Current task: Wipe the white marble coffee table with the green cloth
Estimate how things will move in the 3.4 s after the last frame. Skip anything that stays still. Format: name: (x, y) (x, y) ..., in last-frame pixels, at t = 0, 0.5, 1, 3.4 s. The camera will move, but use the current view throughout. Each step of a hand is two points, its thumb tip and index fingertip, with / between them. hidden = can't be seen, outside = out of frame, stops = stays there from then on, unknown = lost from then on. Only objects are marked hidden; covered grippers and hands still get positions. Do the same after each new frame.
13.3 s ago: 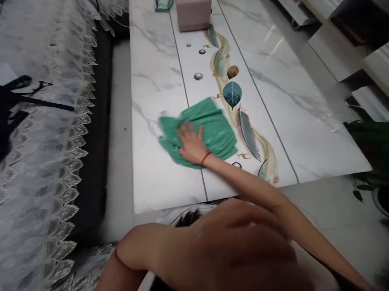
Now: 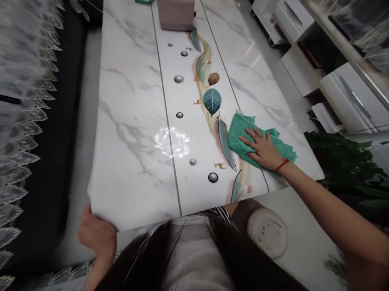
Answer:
green cloth: (258, 142) (258, 92) (143, 89) (118, 211)
right hand: (244, 152)/(235, 139) (244, 85)/(249, 78) (124, 99)/(119, 89) (85, 224)/(109, 227)

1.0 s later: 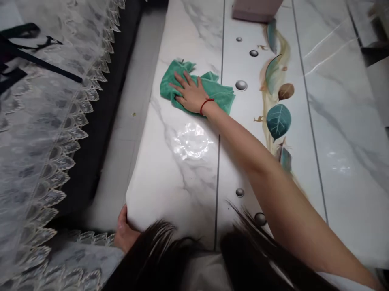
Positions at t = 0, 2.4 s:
green cloth: (196, 89) (152, 223)
left hand: (131, 216)/(125, 203) (88, 242)/(103, 227)
right hand: (174, 97)/(170, 85) (123, 229)/(143, 239)

